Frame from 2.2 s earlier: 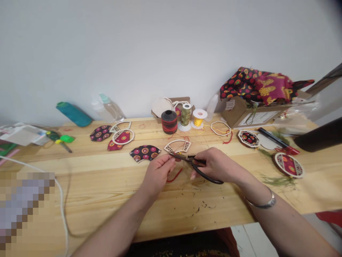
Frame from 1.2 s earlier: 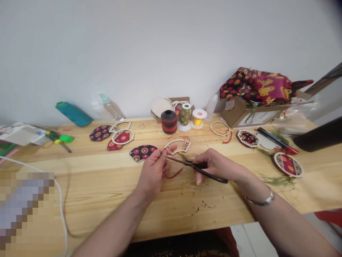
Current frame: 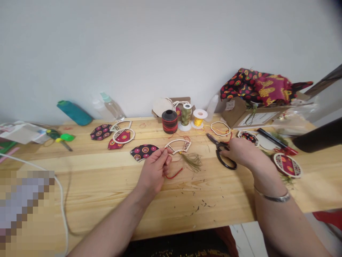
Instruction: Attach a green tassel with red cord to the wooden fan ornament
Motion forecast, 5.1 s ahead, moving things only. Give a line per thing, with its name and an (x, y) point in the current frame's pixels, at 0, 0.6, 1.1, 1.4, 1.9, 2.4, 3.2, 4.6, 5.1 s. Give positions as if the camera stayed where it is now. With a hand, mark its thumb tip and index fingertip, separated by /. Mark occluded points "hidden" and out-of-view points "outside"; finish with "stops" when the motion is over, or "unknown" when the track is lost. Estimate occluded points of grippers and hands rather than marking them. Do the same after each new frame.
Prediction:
red cord: (174, 174) (172, 175) (169, 168) (171, 170) (170, 171) (171, 171) (174, 173) (171, 159) (170, 161)
left hand: (171, 149)/(171, 153) (170, 148)/(171, 153) (161, 146)/(172, 150) (173, 150)/(174, 151) (172, 149)/(176, 151) (172, 150)/(175, 153) (178, 155)/(181, 161) (172, 151)/(170, 158) (173, 151)/(171, 156)
right hand: (224, 150)/(230, 152) (178, 159)/(177, 159) (182, 144)/(183, 149) (176, 149)/(178, 154) (170, 154)/(171, 159) (170, 155)/(172, 162) (173, 155)/(174, 154) (171, 166)/(170, 171) (167, 180)/(171, 185)

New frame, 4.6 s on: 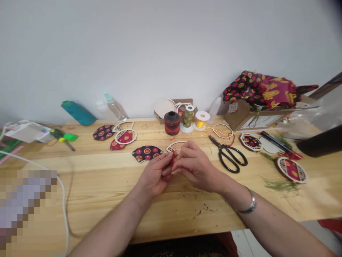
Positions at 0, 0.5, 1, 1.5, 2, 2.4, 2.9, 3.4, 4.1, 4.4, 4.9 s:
red cord: (174, 161) (172, 163) (173, 165) (175, 172) (178, 181) (180, 182) (180, 182) (181, 183) (182, 184) stops
left hand: (175, 153)/(173, 160) (175, 153)/(173, 158) (175, 153)/(177, 155) (177, 155)/(178, 156) (179, 158)/(182, 159) (183, 160)/(186, 163) (183, 161)/(186, 164) (184, 162)/(182, 169) (184, 162)/(185, 166) (183, 161)/(188, 163) (182, 158)/(187, 160)
right hand: (174, 168)/(173, 173) (170, 182)/(173, 187) (172, 205)/(174, 206) (177, 217)/(177, 218) (182, 145)/(187, 155) (181, 146)/(182, 150) (196, 132)/(199, 123) (184, 167)/(173, 155) (181, 161)/(181, 163) (183, 157)/(184, 162) (183, 156)/(183, 161)

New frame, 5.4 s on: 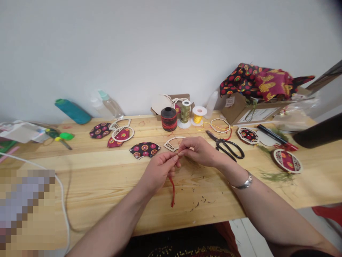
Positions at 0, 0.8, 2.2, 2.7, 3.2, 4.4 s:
black scissors: (223, 145) (221, 147) (199, 156) (195, 161) (193, 161) (192, 159)
red cord: (173, 183) (168, 183) stops
left hand: (181, 156)/(182, 159) (178, 154)/(179, 155) (173, 150)/(173, 150) (175, 153)/(175, 153) stops
right hand: (179, 152)/(181, 156) (223, 148)/(226, 151) (191, 166)/(205, 161) (187, 171)/(201, 166) (185, 170)/(199, 165) (186, 168)/(197, 164)

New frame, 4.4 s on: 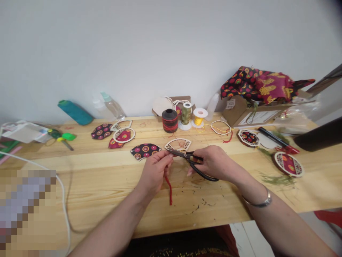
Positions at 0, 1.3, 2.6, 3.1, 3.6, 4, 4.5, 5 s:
black scissors: (193, 161) (221, 146) stops
red cord: (169, 183) (169, 175) (172, 173) (171, 171) (171, 171) (172, 173) stops
left hand: (177, 155)/(177, 155) (166, 148)/(170, 148) (171, 148)/(170, 151) (167, 146)/(169, 148) (167, 146)/(170, 149) (172, 150)/(176, 154) (178, 153)/(181, 157) (177, 153)/(178, 159)
right hand: (187, 170)/(198, 166) (189, 148)/(186, 149) (178, 142)/(178, 146) (173, 153)/(173, 159) (173, 156)/(173, 160) (178, 144)/(174, 145) (174, 149)/(177, 155) (175, 151)/(173, 153)

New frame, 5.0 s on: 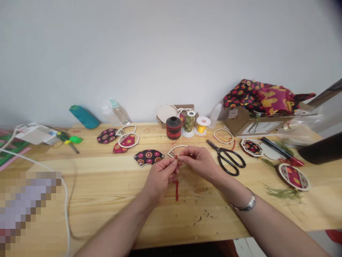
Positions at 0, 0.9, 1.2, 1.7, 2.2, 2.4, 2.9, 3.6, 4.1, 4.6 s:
red cord: (176, 182) (177, 184) (176, 184) (174, 168) (176, 158) (172, 154) (168, 149) (173, 158) (170, 152) (179, 175)
left hand: (181, 160)/(182, 166) (183, 163)/(185, 166) (183, 164)/(185, 167) (176, 159)/(179, 156) (174, 156)/(174, 154) (169, 153)/(169, 152) (159, 151)/(160, 150) (171, 156)/(172, 153) (163, 154)/(163, 153) (162, 150)/(168, 148)
right hand: (178, 158)/(177, 161) (180, 156)/(183, 160) (181, 157)/(183, 160) (181, 155)/(174, 139) (176, 158)/(172, 159) (179, 154)/(178, 157) (185, 145)/(184, 149) (175, 160)/(174, 164) (188, 144)/(188, 150) (181, 160)/(183, 165)

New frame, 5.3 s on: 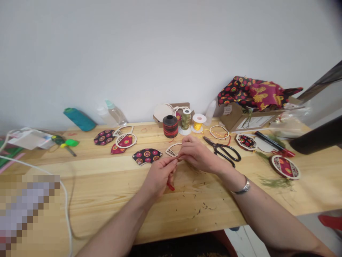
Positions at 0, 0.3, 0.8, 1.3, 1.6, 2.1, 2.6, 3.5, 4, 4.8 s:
black scissors: (220, 149) (220, 149) (218, 149) (220, 149) (207, 164) (193, 169) (192, 167) (201, 170) (232, 161) (233, 174)
left hand: (182, 159)/(181, 162) (181, 158)/(181, 161) (176, 156)/(176, 159) (176, 158)/(177, 159) (174, 157)/(176, 159) (176, 159)/(179, 157) (177, 159)/(177, 164) (173, 155)/(174, 157) (172, 153)/(174, 157) (170, 157)/(173, 155)
right hand: (179, 156)/(179, 160) (180, 154)/(179, 157) (220, 150)/(217, 149) (226, 158)/(225, 154) (200, 176)/(207, 167) (188, 179)/(199, 177) (190, 174)/(195, 176) (197, 176)/(205, 177) (226, 163)/(238, 167) (210, 152)/(213, 157)

